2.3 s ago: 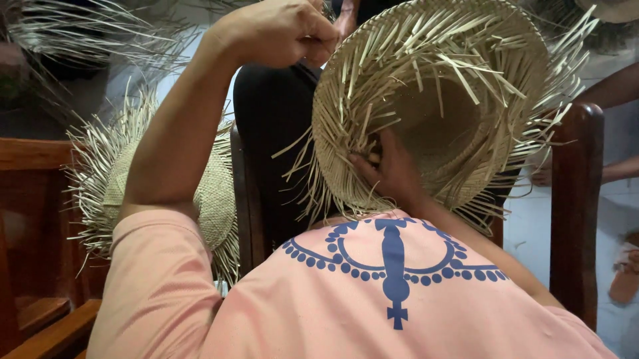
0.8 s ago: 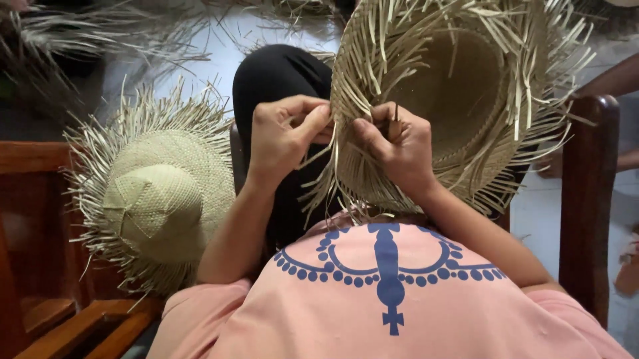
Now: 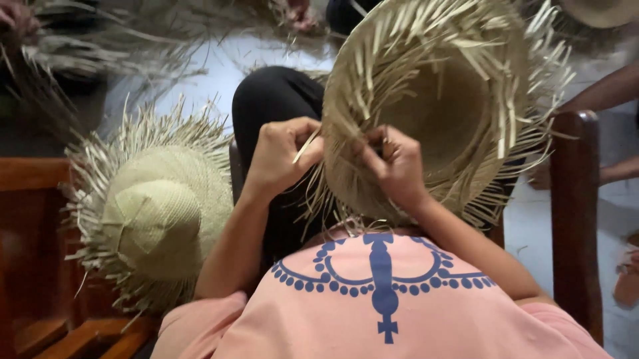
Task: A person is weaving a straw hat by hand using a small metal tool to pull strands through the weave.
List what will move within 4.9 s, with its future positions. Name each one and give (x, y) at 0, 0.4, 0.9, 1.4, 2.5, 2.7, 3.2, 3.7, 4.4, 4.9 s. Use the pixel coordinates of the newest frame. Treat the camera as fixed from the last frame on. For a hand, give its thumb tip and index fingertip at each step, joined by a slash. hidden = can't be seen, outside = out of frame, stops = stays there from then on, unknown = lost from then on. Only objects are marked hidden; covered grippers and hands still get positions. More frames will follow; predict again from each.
unfinished fringed straw hat: (429, 105) (420, 111) (418, 108) (415, 107) (410, 105) stops
small metal weaving tool: (384, 143) (397, 133) (355, 136) (349, 154) (343, 144) (340, 142) (335, 141) (331, 138) (332, 143) (332, 143)
left hand: (325, 140)/(332, 137) (324, 139)/(331, 137) (319, 138)/(326, 135) (320, 135)/(325, 133) (316, 135)/(323, 130) (316, 134)/(323, 132) (315, 137)/(320, 135) (315, 137)/(318, 134) (309, 122)/(320, 127) (308, 123)/(316, 129)
right hand: (360, 143)/(362, 144) (369, 145)/(396, 103) (332, 137)/(342, 138) (360, 166)/(345, 150) (355, 155)/(339, 146) (355, 155)/(339, 145) (349, 154)/(337, 145) (346, 152)/(331, 143) (347, 158)/(332, 145) (351, 158)/(332, 146)

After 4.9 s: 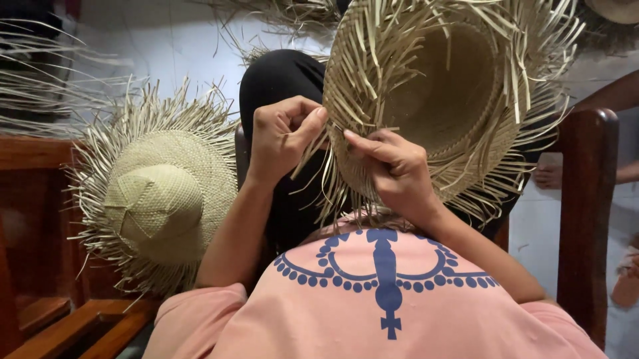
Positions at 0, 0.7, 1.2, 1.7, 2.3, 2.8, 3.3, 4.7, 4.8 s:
unfinished fringed straw hat: (431, 92) (432, 93) (432, 92) (438, 82) (446, 79) (435, 76) (436, 89) (430, 96) (431, 94)
small metal weaving tool: (345, 134) (343, 129) (346, 130) (350, 127) (358, 121) (351, 128) (353, 125) (348, 131) (349, 129)
left hand: (321, 112)/(329, 118) (321, 116)/(329, 124) (329, 130)/(329, 131) (313, 117)/(336, 119) (332, 132)/(335, 147) (321, 115)/(319, 111) (332, 113)/(327, 97) (324, 114)/(325, 117) (325, 113)/(332, 119)
right hand: (364, 149)/(346, 136) (359, 147)/(347, 135) (369, 142)/(353, 132) (361, 142)/(354, 131) (358, 141)/(360, 119) (353, 150)/(357, 130) stops

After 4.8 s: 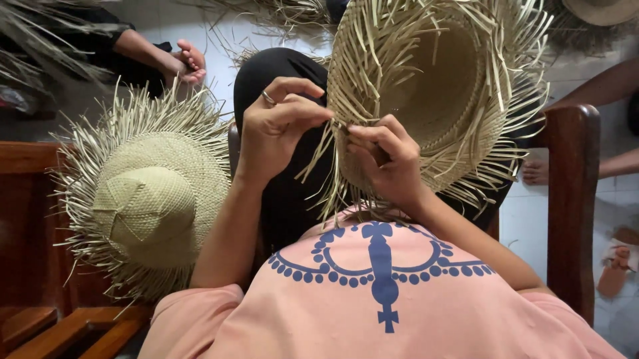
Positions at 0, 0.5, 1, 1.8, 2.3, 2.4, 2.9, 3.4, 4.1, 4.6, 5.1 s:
small metal weaving tool: (344, 126) (346, 125) (345, 131) (362, 145) (407, 165) (420, 139) (435, 132) (385, 132) (373, 135) stops
left hand: (321, 109)/(328, 115) (304, 100)/(306, 109) (334, 122)/(342, 123) (329, 115)/(337, 106) (323, 122)/(330, 116) (323, 119)/(330, 113) (341, 120)/(347, 110) (334, 123)/(341, 116) (332, 131)/(342, 120) (338, 126)/(349, 114) (338, 128)/(346, 116)
right hand: (349, 143)/(350, 127) (355, 140)/(352, 127) (355, 147)/(351, 131) (384, 168)/(367, 150) (387, 158)/(384, 154) (391, 135)/(400, 129) (407, 131)/(408, 133) (360, 125)/(367, 128) (373, 147)/(369, 114) (380, 152)/(366, 138) (378, 148)/(362, 136)

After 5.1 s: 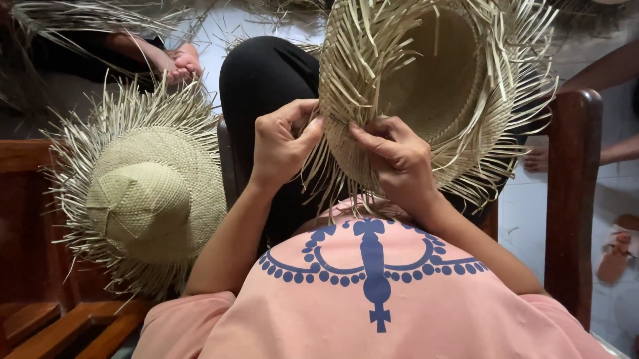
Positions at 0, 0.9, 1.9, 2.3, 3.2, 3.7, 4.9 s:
small metal weaving tool: (357, 126) (343, 120) (341, 121) (342, 122) (338, 116) (340, 115) (342, 120)
left hand: (325, 119)/(333, 106) (323, 120)/(331, 109) (316, 113)/(327, 109) (313, 111)/(326, 109) (331, 124)/(330, 118) (310, 107)/(326, 111) (316, 110)/(315, 111)
right hand: (368, 140)/(350, 128) (358, 137)/(347, 126) (363, 140)/(345, 127) (353, 138)/(345, 125) (359, 124)/(346, 116) (355, 134)/(352, 116) (350, 139)/(349, 121)

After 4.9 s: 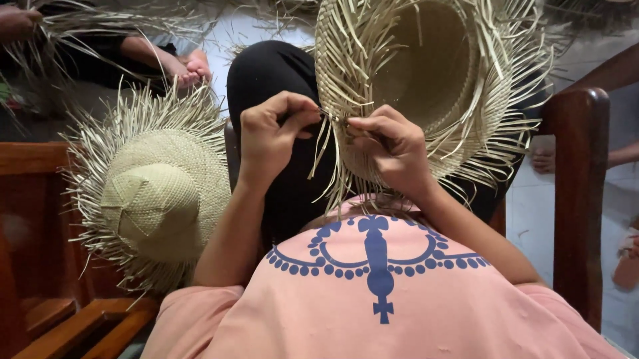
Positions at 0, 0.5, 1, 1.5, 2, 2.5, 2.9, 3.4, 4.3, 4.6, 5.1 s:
small metal weaving tool: (342, 121) (339, 120) (332, 118) (337, 116) (341, 118) (346, 127) (358, 133) (429, 127) (396, 129) (371, 111) (375, 111)
left hand: (317, 111)/(316, 112) (315, 108)/(312, 108) (314, 98)/(314, 103) (337, 118)/(334, 118) (334, 115)/(342, 117) (326, 113)/(337, 111) (323, 111)/(334, 108) (323, 115)/(330, 109) (313, 113)/(325, 114) (327, 121)/(331, 118) (325, 125)/(333, 122)
right hand: (350, 139)/(349, 121) (351, 135)/(347, 121) (349, 133)/(338, 119) (352, 134)/(342, 117) (372, 149)/(344, 120) (378, 157)/(344, 123) (384, 163)/(353, 128) (408, 132)/(411, 121) (364, 129)/(371, 129) (340, 123)/(351, 126) (340, 124)/(353, 126)

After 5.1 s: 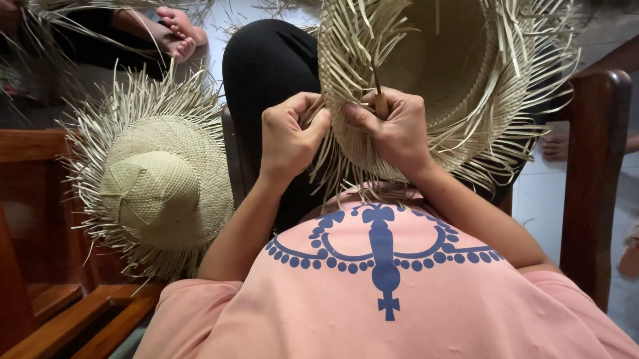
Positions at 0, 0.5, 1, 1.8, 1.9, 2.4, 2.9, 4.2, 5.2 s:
small metal weaving tool: (379, 96) (374, 114) (358, 116) (350, 111) (350, 111) (348, 110) (345, 107) (354, 110) (350, 109)
left hand: (326, 111)/(335, 107) (321, 110)/(334, 105) (323, 111)/(336, 106) (325, 109)/(338, 106) (325, 108)/(336, 105) (322, 107)/(334, 103) (322, 106)/(331, 107) (294, 96)/(313, 100) (317, 108)/(319, 108)
right hand: (342, 110)/(356, 112) (382, 129)/(367, 113) (381, 130)/(359, 117) (370, 122)/(357, 117) (369, 123)/(356, 116) (372, 124)/(355, 116) (367, 114)/(352, 114) (359, 129)/(366, 121) (353, 131)/(358, 114)

